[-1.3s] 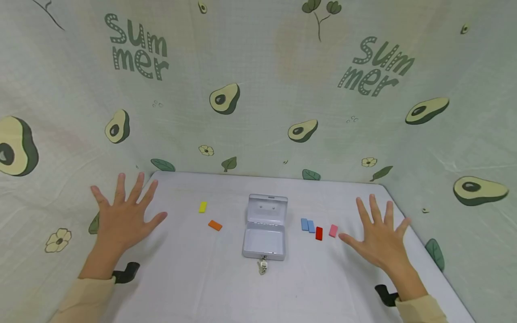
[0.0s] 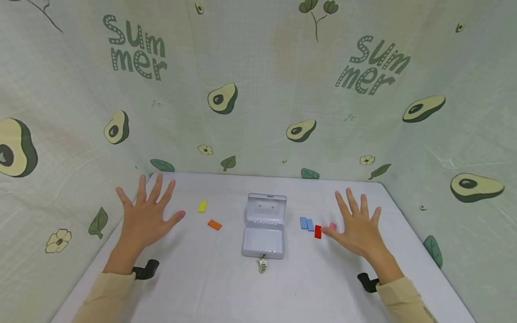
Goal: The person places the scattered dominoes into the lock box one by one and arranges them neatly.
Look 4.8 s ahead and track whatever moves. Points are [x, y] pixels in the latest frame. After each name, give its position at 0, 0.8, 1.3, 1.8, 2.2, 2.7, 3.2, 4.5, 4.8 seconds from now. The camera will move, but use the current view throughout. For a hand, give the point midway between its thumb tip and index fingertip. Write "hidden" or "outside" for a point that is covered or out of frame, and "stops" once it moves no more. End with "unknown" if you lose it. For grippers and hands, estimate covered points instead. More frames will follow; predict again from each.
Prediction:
left hand: [176, 199] [191, 202] [201, 206] [209, 210] unknown
right hand: [333, 213] [322, 213] [316, 214] [313, 213] [310, 214] [308, 214] [306, 213] [304, 219] [303, 221]

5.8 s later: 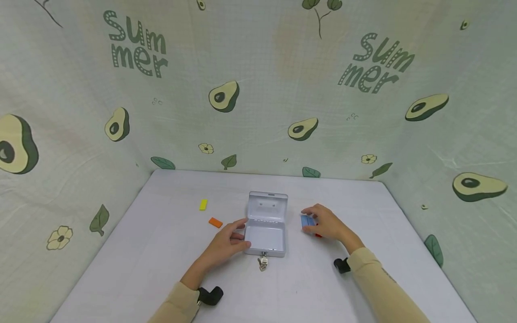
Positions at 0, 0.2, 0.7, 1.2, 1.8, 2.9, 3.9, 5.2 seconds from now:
light blue domino: [305, 221] [305, 221] [305, 221] [304, 221] [304, 221] [301, 219] [288, 221] [267, 228]
right hand: [305, 223] [305, 224] [306, 224] [306, 224] [306, 224] [305, 222] [289, 224] [267, 232]

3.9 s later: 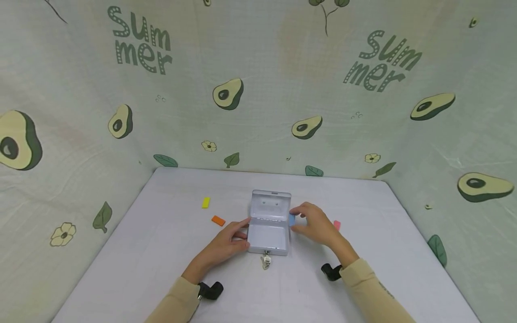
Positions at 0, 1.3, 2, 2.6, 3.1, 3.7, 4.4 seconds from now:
light blue domino: [292, 220] [271, 227] [264, 231] [259, 233] [257, 233] stops
right hand: [293, 223] [271, 231] [263, 235] [259, 236] [258, 237] [255, 238] [254, 239]

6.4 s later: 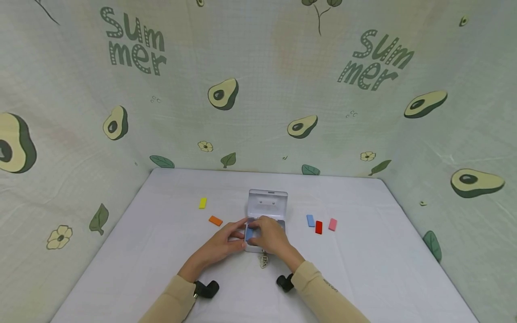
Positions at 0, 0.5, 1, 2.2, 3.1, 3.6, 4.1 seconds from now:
right hand: [249, 237] [252, 236] [258, 235] [293, 227] [309, 219] stops

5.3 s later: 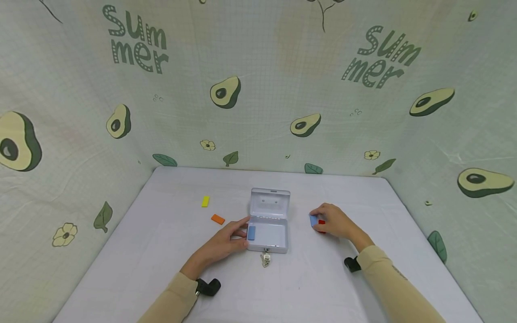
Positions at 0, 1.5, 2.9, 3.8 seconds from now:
light blue domino: [313, 220] [303, 216] [285, 220] [275, 223]
right hand: [315, 223] [304, 218] [286, 223] [274, 227]

